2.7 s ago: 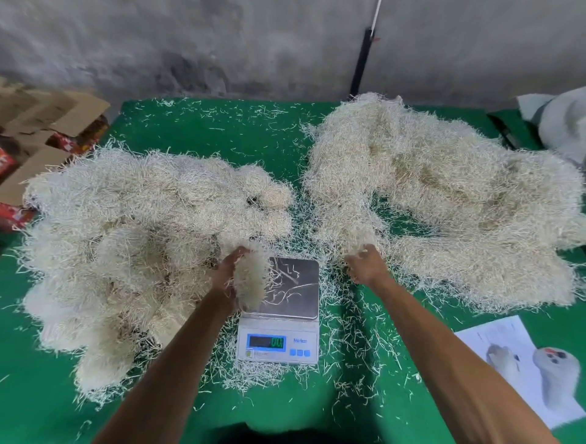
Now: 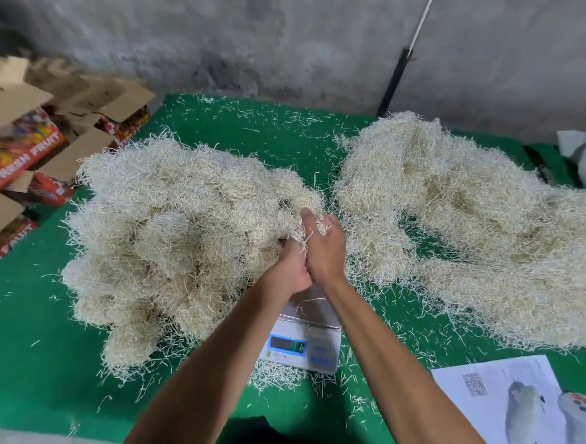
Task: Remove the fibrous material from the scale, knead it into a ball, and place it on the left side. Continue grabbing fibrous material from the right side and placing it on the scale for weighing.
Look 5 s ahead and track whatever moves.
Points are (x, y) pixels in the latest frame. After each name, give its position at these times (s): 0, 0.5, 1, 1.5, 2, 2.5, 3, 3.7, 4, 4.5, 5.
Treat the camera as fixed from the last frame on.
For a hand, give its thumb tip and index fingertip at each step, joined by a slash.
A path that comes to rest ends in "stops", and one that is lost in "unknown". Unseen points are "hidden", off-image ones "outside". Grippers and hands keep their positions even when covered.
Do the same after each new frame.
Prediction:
bunch of pale shredded fibers: (309, 238) (268, 226) (239, 212) (158, 162) (166, 174) hidden hidden hidden hidden hidden hidden
bunch of pale shredded fibers: hidden hidden hidden hidden hidden hidden (373, 231) (380, 220) (384, 234) (321, 262) (311, 285)
left hand: (299, 237)/(312, 245) (263, 221)/(283, 224) (225, 189)/(257, 201) (133, 162)/(141, 158) (163, 175)/(165, 165) (323, 205)/(325, 187) (363, 234)/(353, 227) (374, 207)/(377, 210) (376, 210)/(362, 224) (319, 251)/(322, 240) (304, 259)/(309, 266)
right hand: (306, 209)/(305, 219) (260, 226)/(254, 210) (230, 206)/(230, 199) (162, 176)/(170, 153) (164, 176)/(175, 163) (334, 209)/(341, 200) (351, 249)/(369, 232) (378, 227)/(380, 217) (410, 243)/(392, 249) (325, 234)/(335, 250) (324, 232)/(318, 245)

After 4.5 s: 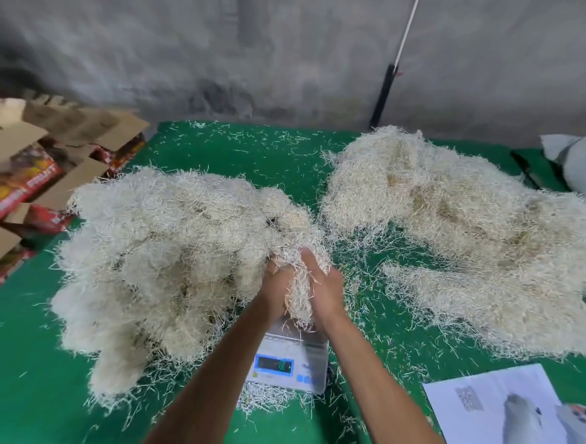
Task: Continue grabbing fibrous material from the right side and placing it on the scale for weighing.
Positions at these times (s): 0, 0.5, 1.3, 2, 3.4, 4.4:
bunch of pale shredded fibers: (300, 279) (292, 302) (291, 304) (291, 304) (354, 275) (396, 278)
small tuft of pale fibers: hidden hidden hidden hidden (265, 262) (304, 251)
left hand: (298, 268)/(301, 257) (285, 276)/(292, 283) (267, 293)/(251, 286) (247, 292)/(221, 281) (248, 258)/(253, 263) (310, 228)/(315, 229)
right hand: (300, 252)/(317, 266) (299, 250)/(297, 262) (333, 293)/(336, 290) (339, 303)/(346, 296) (367, 260)/(391, 272) (413, 263)/(425, 281)

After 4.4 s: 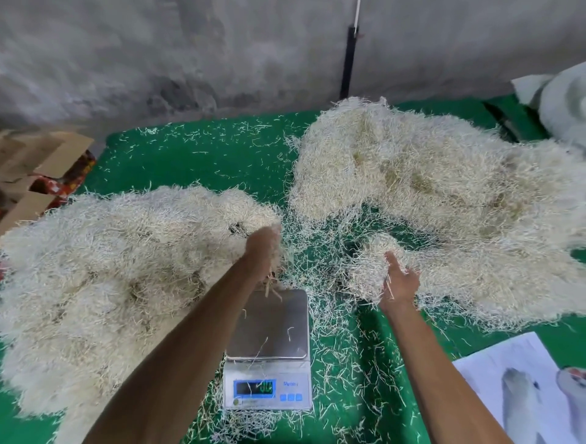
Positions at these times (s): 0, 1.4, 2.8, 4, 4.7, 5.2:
bunch of pale shredded fibers: (374, 269) (389, 270) (265, 319) (265, 319) (282, 291) (337, 262)
small tuft of pale fibers: (274, 256) (318, 255) stops
left hand: (270, 234)/(275, 234) (286, 250)/(286, 244) (234, 318)/(220, 307) (221, 315)/(218, 331) (257, 295)/(256, 292) (249, 257)/(248, 261)
right hand: (388, 251)/(406, 266) (404, 253)/(417, 268) (316, 309)/(329, 302) (299, 304)/(314, 296) (280, 277)/(320, 265) (339, 251)/(369, 257)

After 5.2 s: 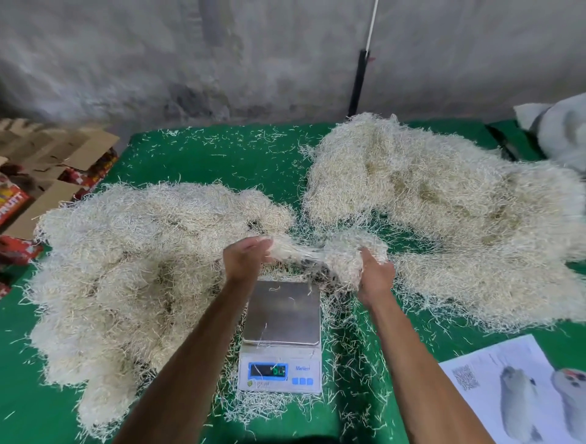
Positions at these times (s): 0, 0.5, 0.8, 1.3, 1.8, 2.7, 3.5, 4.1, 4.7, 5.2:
bunch of pale shredded fibers: (351, 257) (393, 260) (402, 258) (412, 234) (384, 228) (274, 306) (274, 307) (274, 309) (242, 245) (228, 233)
left hand: (273, 245)/(272, 248) (262, 231)/(253, 226) (312, 243)/(302, 223) (358, 253)/(357, 262) (294, 269)/(282, 248) (242, 299)/(240, 292) (240, 314)/(234, 306) (255, 304)/(258, 298) (226, 241)/(249, 236) (230, 244)/(240, 238)
right hand: (355, 245)/(380, 255) (405, 248)/(424, 258) (422, 247)/(437, 268) (428, 222)/(425, 237) (403, 220)/(402, 231) (308, 295)/(314, 296) (322, 305)/(323, 300) (297, 288)/(292, 290) (235, 249)/(243, 227) (212, 231)/(221, 211)

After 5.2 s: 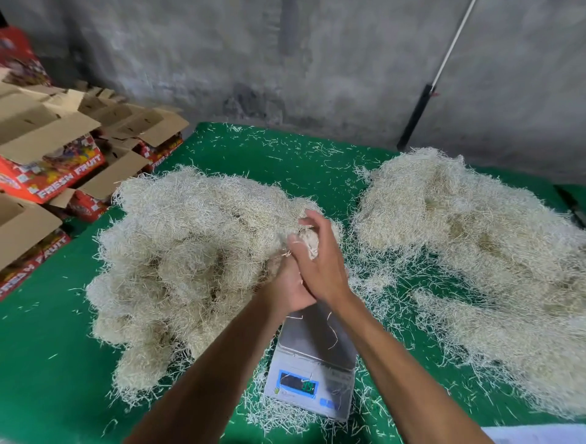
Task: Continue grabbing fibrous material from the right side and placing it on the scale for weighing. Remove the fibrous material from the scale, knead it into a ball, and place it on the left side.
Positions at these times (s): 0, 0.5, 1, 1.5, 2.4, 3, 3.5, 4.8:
bunch of pale shredded fibers: (305, 241) (261, 225) (174, 179) hidden hidden hidden hidden hidden
bunch of pale shredded fibers: hidden hidden hidden hidden hidden (414, 260) (420, 240) (492, 189)
left hand: (301, 251)/(308, 247) (260, 219)/(276, 224) (189, 191)/(176, 172) (276, 208)/(278, 189) (447, 314)/(443, 305) (413, 238)/(411, 248) (422, 254)/(397, 221) (489, 197)/(471, 164)
right hand: (291, 235)/(299, 217) (264, 215)/(259, 206) (223, 202)/(226, 190) (284, 207)/(291, 193) (450, 319)/(458, 310) (416, 272)/(437, 258) (431, 264)/(443, 243) (487, 224)/(495, 226)

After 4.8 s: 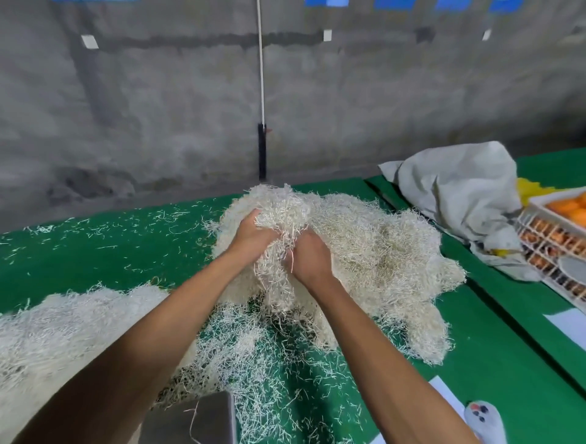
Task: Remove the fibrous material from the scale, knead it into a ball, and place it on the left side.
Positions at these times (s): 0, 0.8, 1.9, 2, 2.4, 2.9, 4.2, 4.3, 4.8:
bunch of pale shredded fibers: (282, 224) (219, 239) (227, 185) (197, 167) (194, 213) (191, 309) outside stops
left hand: (279, 234)/(259, 208) (184, 238)/(191, 225) (216, 182)/(231, 180) (180, 166)/(200, 160) (184, 210)/(172, 210) (173, 275)/(195, 281) outside outside outside
right hand: (295, 254)/(298, 255) (335, 266)/(343, 252) (234, 279)/(242, 284) (269, 299)/(273, 308) (262, 286)/(269, 266) (175, 280)/(209, 275) (220, 410)/(227, 418) (221, 414)/(233, 411) (231, 421)/(244, 408)

